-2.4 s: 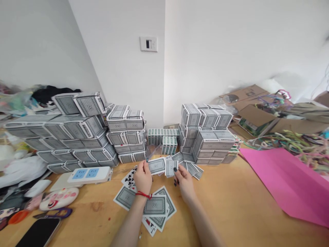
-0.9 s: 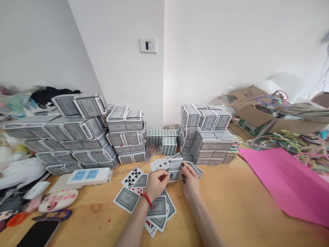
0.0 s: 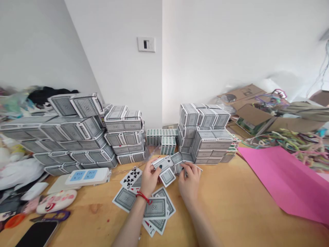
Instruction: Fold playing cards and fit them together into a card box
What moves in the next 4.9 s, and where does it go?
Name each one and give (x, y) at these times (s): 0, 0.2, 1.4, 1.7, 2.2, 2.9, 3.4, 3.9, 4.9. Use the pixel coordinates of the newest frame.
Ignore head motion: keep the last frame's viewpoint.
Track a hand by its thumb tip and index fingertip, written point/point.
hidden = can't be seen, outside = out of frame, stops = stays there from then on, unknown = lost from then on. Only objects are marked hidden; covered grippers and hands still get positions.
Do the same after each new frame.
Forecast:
folded playing card assembly: (164, 168) (164, 168) (158, 161) (159, 161) (159, 160) (158, 160) (159, 161) (161, 163) (166, 165)
flat grey-backed playing card: (168, 177) (168, 176) (166, 162) (166, 161) (166, 160) (166, 160) (167, 161) (168, 163) hidden
folded grey card sleeve: (177, 158) (177, 158) (178, 164) (179, 161) (179, 163) (178, 163) (178, 163) (179, 164) (175, 165)
left hand: (161, 168)/(158, 160) (161, 168)/(159, 161) (155, 163)/(153, 159) (156, 164)/(154, 162) (157, 164)/(154, 163) (156, 164)/(153, 163) (158, 164)/(155, 164) (159, 166)/(159, 163) (162, 168)/(163, 165)
right hand: (183, 170)/(179, 165) (181, 170)/(179, 165) (182, 167)/(186, 162) (184, 166)/(186, 166) (181, 167)/(183, 164) (180, 167)/(181, 165) (180, 167)/(181, 165) (180, 167)/(180, 164) (176, 169)/(174, 164)

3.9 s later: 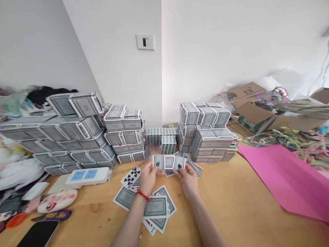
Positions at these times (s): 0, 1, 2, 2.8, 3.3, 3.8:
folded playing card assembly: (162, 162) (167, 164) (173, 155) (162, 166) (157, 163) (154, 161)
left hand: (160, 165)/(160, 162) (162, 167)/(163, 164) (162, 168)/(162, 163) (157, 165)/(159, 169) (153, 164)/(155, 167) (151, 162)/(153, 166)
right hand: (181, 166)/(181, 163) (176, 168)/(175, 163) (178, 166)/(178, 165) (169, 180)/(164, 171) (163, 180)/(164, 166) (171, 173)/(166, 169)

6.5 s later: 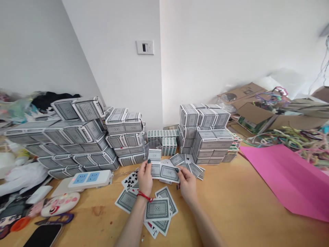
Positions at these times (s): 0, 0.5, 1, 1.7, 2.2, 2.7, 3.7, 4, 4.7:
folded playing card assembly: (154, 163) (154, 164) (153, 166) (152, 165) (152, 165) (154, 167) (161, 168) stops
right hand: (178, 170)/(175, 170) (176, 170)/(173, 170) (176, 171)/(172, 172) (175, 171)/(171, 172) (175, 170)/(170, 173) (174, 171)/(170, 173) (172, 172)/(169, 178) (172, 172)/(169, 176) (183, 172)/(192, 162)

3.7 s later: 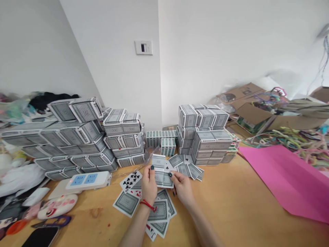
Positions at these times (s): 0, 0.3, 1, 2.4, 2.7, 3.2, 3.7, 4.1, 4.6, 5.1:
folded playing card assembly: (159, 169) (160, 170) (161, 169) (154, 165) (152, 165) stops
flat grey-backed playing card: (165, 179) (165, 179) (165, 176) (160, 169) (158, 168) stops
folded grey card sleeve: (184, 171) (184, 171) (184, 171) (177, 175) (175, 174) stops
left hand: (153, 169)/(155, 168) (153, 169)/(155, 168) (154, 167)/(154, 165) (147, 165)/(149, 163) (144, 165)/(146, 164) stops
right hand: (171, 173)/(168, 179) (171, 173)/(167, 177) (182, 173)/(191, 163) (173, 176)/(181, 165) (169, 177)/(178, 167) (169, 177)/(176, 167) (170, 176)/(176, 167) (169, 176)/(175, 167) stops

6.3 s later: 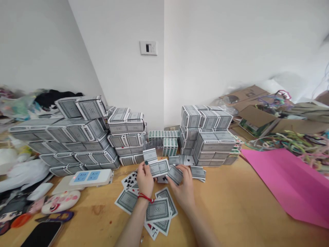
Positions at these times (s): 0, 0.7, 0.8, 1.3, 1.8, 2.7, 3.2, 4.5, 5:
folded playing card assembly: (154, 163) (156, 165) (156, 164) (156, 165) (157, 165) (162, 170) (163, 168) (158, 161) (157, 159)
left hand: (147, 164)/(148, 162) (150, 164)/(151, 161) (150, 163)/(151, 160) (150, 163)/(153, 161) (150, 164)/(153, 161) (154, 166)/(157, 163) (155, 165)/(156, 163) (151, 165)/(149, 161) (156, 166)/(152, 162)
right hand: (170, 177)/(176, 169) (171, 177)/(176, 167) (171, 178)/(176, 168) (170, 179)/(175, 170) (170, 180)/(174, 171) (168, 183)/(172, 172) (173, 176)/(181, 162) (171, 179)/(171, 169) (167, 182)/(164, 174)

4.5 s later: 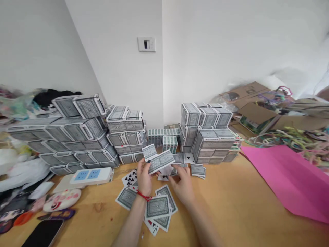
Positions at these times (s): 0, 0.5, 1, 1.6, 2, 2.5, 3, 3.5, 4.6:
folded playing card assembly: (158, 159) (156, 157) (157, 157) (157, 158) (154, 155) (154, 155) (159, 157) (160, 158) (156, 166)
flat grey-backed playing card: hidden (178, 168) (173, 168) (189, 159) (181, 160) (175, 164) (174, 168) (174, 168) (170, 173)
left hand: (151, 163)/(149, 159) (156, 164)/(151, 160) (155, 164)/(154, 161) (155, 164)/(155, 160) (158, 164)/(156, 163) (157, 164)/(156, 165) (160, 165)/(158, 169) (162, 166)/(160, 170) (150, 163)/(154, 163)
right hand: (170, 176)/(171, 167) (167, 180)/(164, 172) (182, 171)/(178, 168) (193, 167)/(197, 170) (185, 167)/(185, 168) (180, 168)/(178, 169) (178, 169)/(177, 174) (177, 169)/(176, 173) (171, 173)/(172, 178)

